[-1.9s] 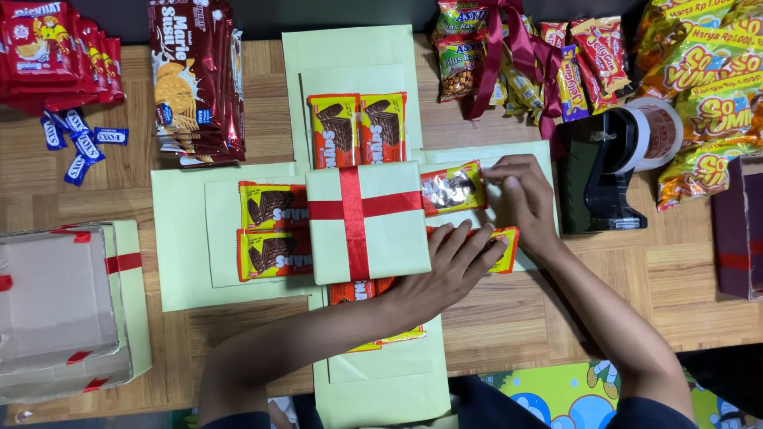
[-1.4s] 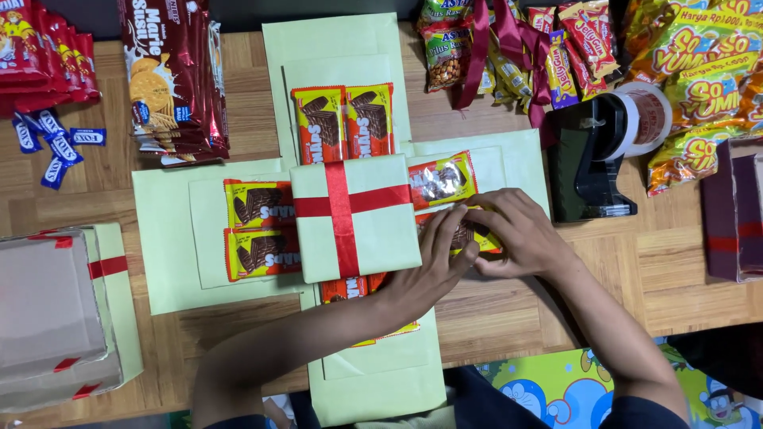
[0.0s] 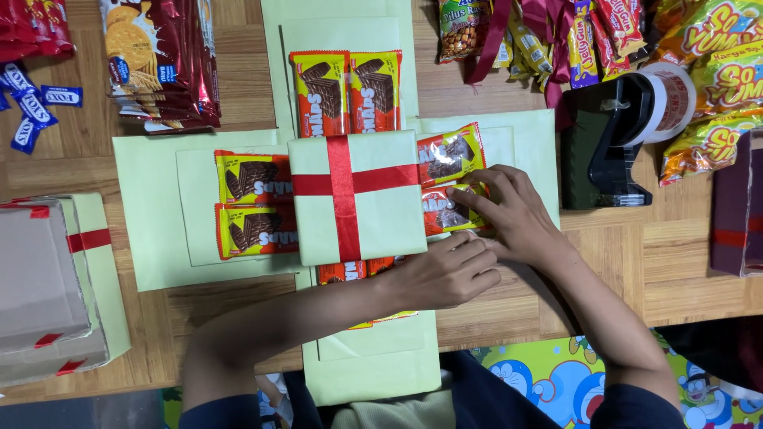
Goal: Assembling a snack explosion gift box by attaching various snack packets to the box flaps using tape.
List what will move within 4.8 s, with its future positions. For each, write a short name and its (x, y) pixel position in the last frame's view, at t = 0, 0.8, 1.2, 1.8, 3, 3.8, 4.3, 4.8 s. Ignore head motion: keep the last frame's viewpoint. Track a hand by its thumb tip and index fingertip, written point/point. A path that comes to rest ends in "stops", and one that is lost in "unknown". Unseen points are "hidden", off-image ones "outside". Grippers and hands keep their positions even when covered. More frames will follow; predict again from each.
yellow and orange wafer packet: (446, 209) (443, 209) (442, 211) (456, 210) (467, 198) (468, 197) (460, 207) (454, 208)
yellow and orange wafer packet: (447, 155) (446, 155) (446, 158) (468, 142) (465, 156) (463, 154) (464, 147) (466, 147)
left hand: (497, 270)/(485, 269) (492, 272)/(486, 267) (498, 274)/(502, 259) (437, 182)/(446, 157) (430, 209)/(440, 167) (424, 199)/(439, 164) (427, 199)/(440, 179) (429, 192)/(428, 175)
right hand: (458, 237)/(451, 191) (445, 222)/(433, 199) (448, 223)/(435, 194) (460, 216)/(464, 156) (420, 251)/(422, 238) (417, 236)/(423, 227) (454, 213)/(455, 167) (451, 212)/(457, 174)

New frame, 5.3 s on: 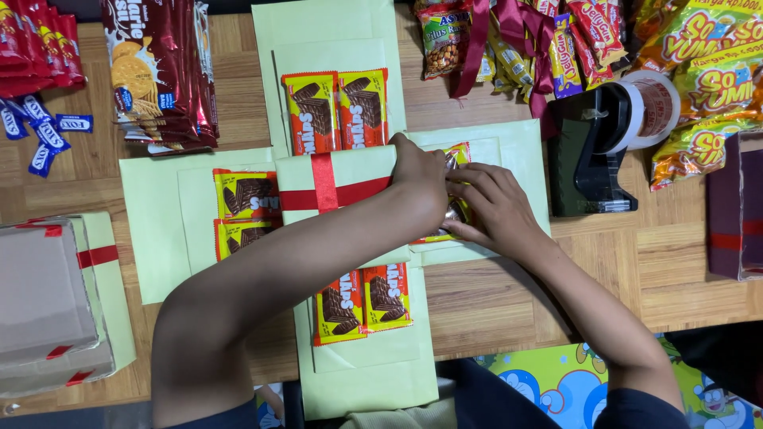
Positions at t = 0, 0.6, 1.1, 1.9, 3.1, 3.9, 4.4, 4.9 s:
piece of clear tape: hidden hidden hidden hidden (618, 204) (547, 234) (456, 189) (455, 189)
left hand: (421, 209)/(421, 185) (423, 200)/(425, 165) (418, 222)/(417, 158) (418, 208)/(415, 161) (415, 202)/(414, 161) (417, 199)/(424, 164) stops
right hand: (438, 220)/(443, 184) (530, 190)/(521, 176) (640, 182)/(633, 189) (642, 179)/(636, 191) (623, 216)/(628, 231) (572, 239)/(567, 233) (452, 194)/(449, 192) (452, 195)/(448, 194)

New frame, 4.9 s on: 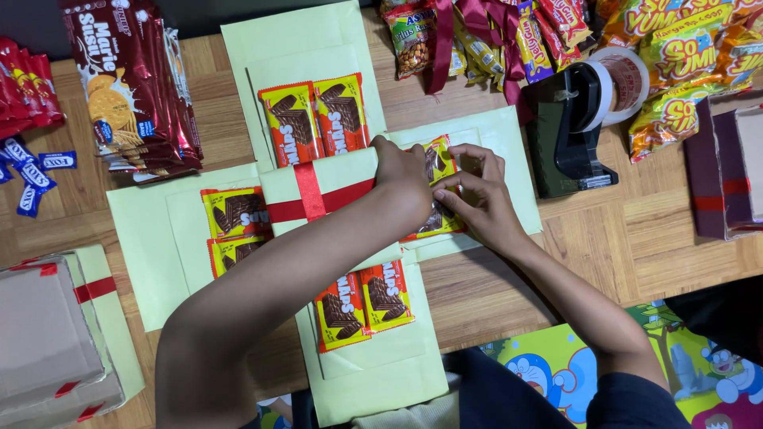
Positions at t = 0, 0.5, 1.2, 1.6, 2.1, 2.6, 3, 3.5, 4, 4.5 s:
left hand: (398, 197)/(406, 169) (402, 199)/(412, 172) (419, 199)/(407, 173) (404, 199)/(408, 173) (398, 198)/(405, 172) (396, 200)/(408, 173) (395, 201)/(411, 172) (403, 196)/(413, 172) (456, 221)/(445, 181) (440, 217)/(422, 174)
right hand: (434, 192)/(431, 191) (433, 195)/(431, 188) (434, 193)/(445, 145) (432, 196)/(426, 185) (436, 197)/(430, 194) (444, 201)/(432, 195) (446, 204)/(432, 202) (436, 199)/(424, 177) stops

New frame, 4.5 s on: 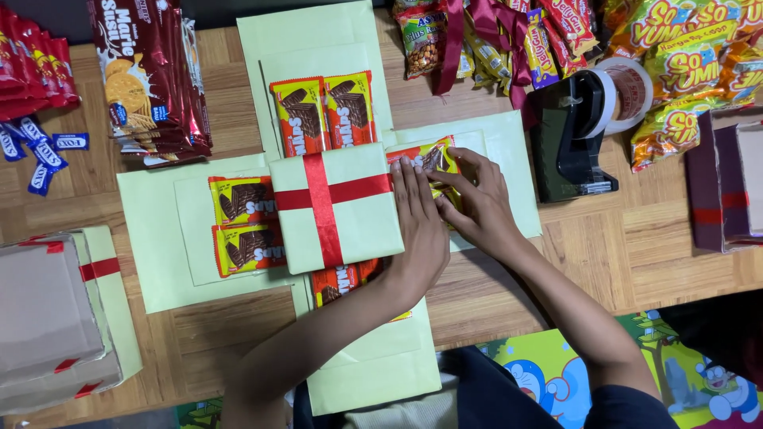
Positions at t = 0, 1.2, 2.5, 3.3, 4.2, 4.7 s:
piece of clear tape: hidden hidden (599, 189) (596, 209) (468, 175) (420, 146)
left hand: (442, 216)/(425, 172) (467, 235)/(417, 175) stops
right hand: (438, 199)/(427, 175) (631, 155)/(617, 151) (607, 196)/(600, 213) (603, 198)/(600, 214) (472, 170)/(472, 165) (419, 144)/(417, 142)

